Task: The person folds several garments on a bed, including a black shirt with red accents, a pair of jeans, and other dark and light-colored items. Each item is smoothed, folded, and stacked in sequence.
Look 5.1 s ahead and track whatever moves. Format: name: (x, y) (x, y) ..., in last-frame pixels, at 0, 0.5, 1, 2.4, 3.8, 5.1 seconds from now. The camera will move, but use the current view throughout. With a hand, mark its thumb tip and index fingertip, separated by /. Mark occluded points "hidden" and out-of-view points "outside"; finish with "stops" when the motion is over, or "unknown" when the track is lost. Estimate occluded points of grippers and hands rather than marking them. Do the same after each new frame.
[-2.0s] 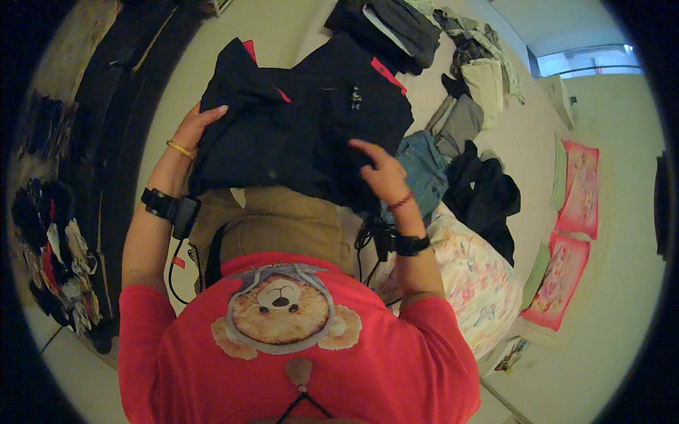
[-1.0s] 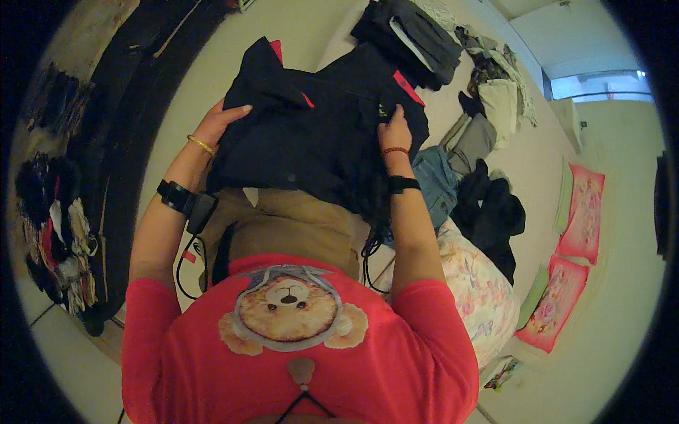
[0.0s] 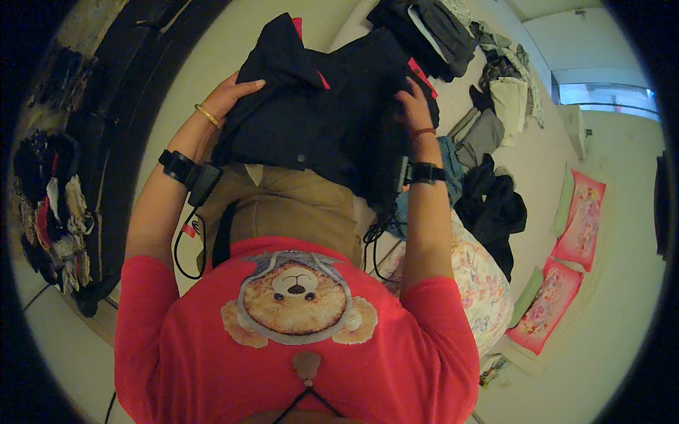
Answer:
black jacket with red accents: (308, 114) (304, 112) (312, 111) (285, 93) (306, 92) (378, 87)
left hand: (263, 82)/(265, 66) (259, 83)/(264, 72) (265, 84)/(267, 71) (237, 85)/(252, 86) (286, 60)/(299, 46) (355, 76)/(377, 59)
right hand: (392, 96)/(402, 79) (345, 131)/(356, 110) (400, 137)/(407, 138) (251, 170)/(243, 122) (357, 125)/(348, 112) (415, 107)/(450, 97)

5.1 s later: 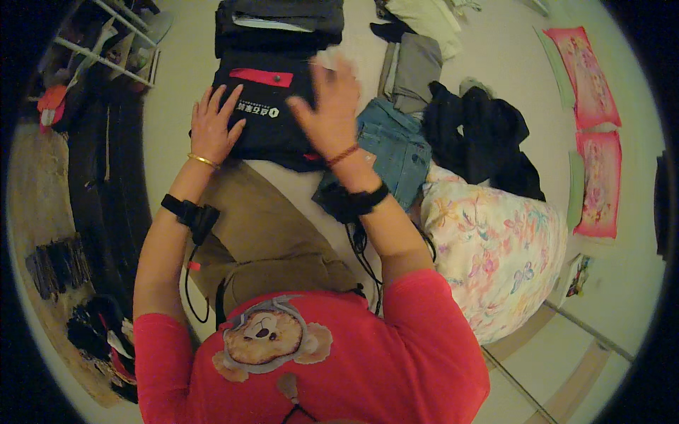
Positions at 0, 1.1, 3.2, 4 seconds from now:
black jacket with red accents: (475, 129) (475, 129) (208, 48) (207, 52)
left hand: (236, 123)/(238, 95) (209, 168)/(197, 144) (156, 179)/(147, 163) unknown
right hand: (300, 108)/(323, 71) (377, 146)/(386, 130) unknown

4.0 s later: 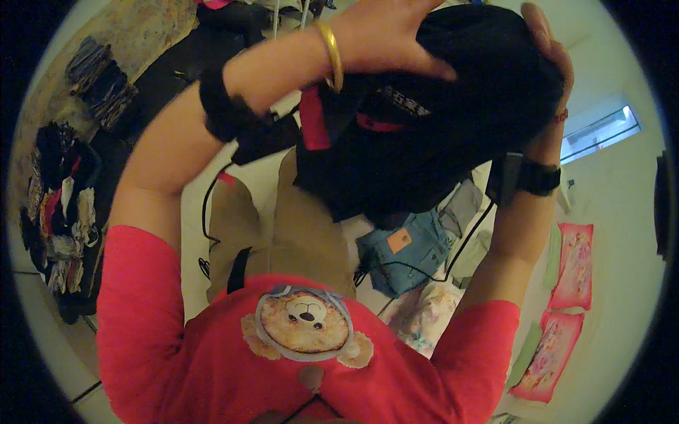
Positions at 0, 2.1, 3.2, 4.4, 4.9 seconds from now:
black jacket with red accents: (435, 117) (365, 144) (347, 181) (325, 198) (324, 196)
left hand: (442, 71)/(449, 5) (491, 72)/(522, 49) (260, 169)/(266, 178) (223, 206)/(221, 212) (219, 193)/(209, 203)
right hand: (550, 51)/(522, 23) (498, 354)/(492, 336) (563, 284)/(565, 272) (560, 260)/(565, 247) (557, 252)/(562, 239)

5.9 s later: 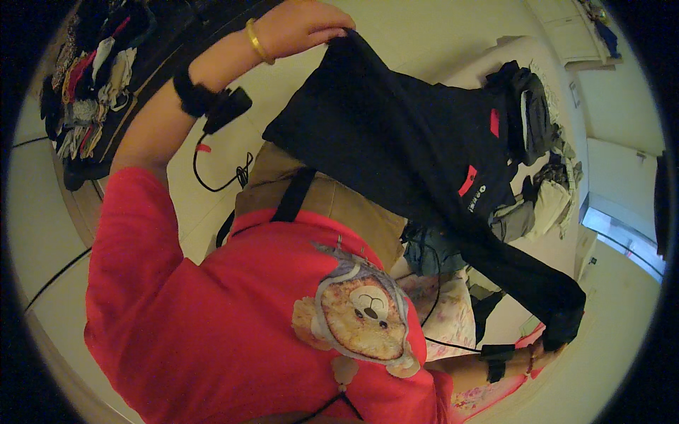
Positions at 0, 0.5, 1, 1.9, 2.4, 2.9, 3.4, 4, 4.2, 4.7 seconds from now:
black jacket with red accents: (403, 148) (414, 148) (547, 229) (600, 245) (509, 169) (459, 167) (478, 175) (464, 141) (444, 135) (451, 135)
left hand: (338, 39)/(346, 30) (264, 140)/(290, 127) outside unknown
right hand: (560, 335)/(571, 326) (548, 332)/(559, 323) (540, 406)/(554, 402) unknown

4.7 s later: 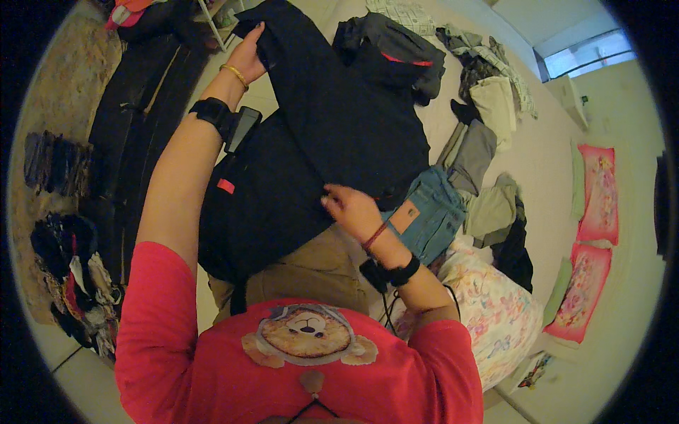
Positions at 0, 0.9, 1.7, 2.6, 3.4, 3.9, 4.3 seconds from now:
black jacket with red accents: (318, 159) (308, 174) (319, 158) (307, 168) (272, 191) (268, 194) (303, 168)
left hand: (263, 23)/(277, 23) (341, 123)/(364, 90) (280, 112)/(277, 108) (290, 116)/(283, 114) (200, 243)/(215, 246) (189, 242)/(196, 227) (274, 186)/(261, 159)
right hand: (324, 203)/(327, 186) (403, 94)/(370, 94) (404, 81)/(416, 85) (364, 145)/(349, 124) (309, 155)/(309, 129) (237, 233)/(227, 216) (268, 287)/(271, 269)

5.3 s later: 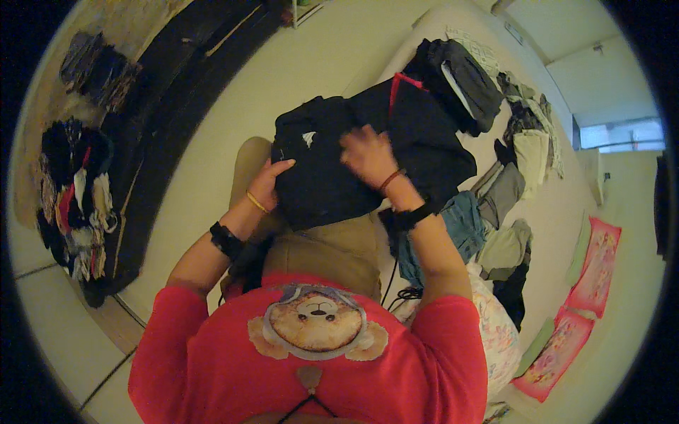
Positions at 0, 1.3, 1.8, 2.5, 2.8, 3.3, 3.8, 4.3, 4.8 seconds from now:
black jacket with red accents: (366, 154) (420, 154) (401, 157) (414, 139) (415, 145) (414, 144) (405, 147) (406, 140) (410, 144)
left hand: (292, 160)/(299, 153) (353, 122)/(413, 106) (352, 124)/(384, 117) (373, 120)/(387, 119) (368, 121)/(393, 124) (426, 135)/(448, 123) (411, 132)/(428, 116) (332, 129)/(331, 119) (323, 134)/(326, 119)
right hand: (347, 158)/(347, 138) (396, 162)/(385, 146) (443, 195)/(445, 167) (419, 196)/(425, 168) (407, 210)/(420, 183) (419, 148)/(439, 132) (422, 150)/(438, 135) (421, 154)/(437, 138) (596, 313)/(609, 300)

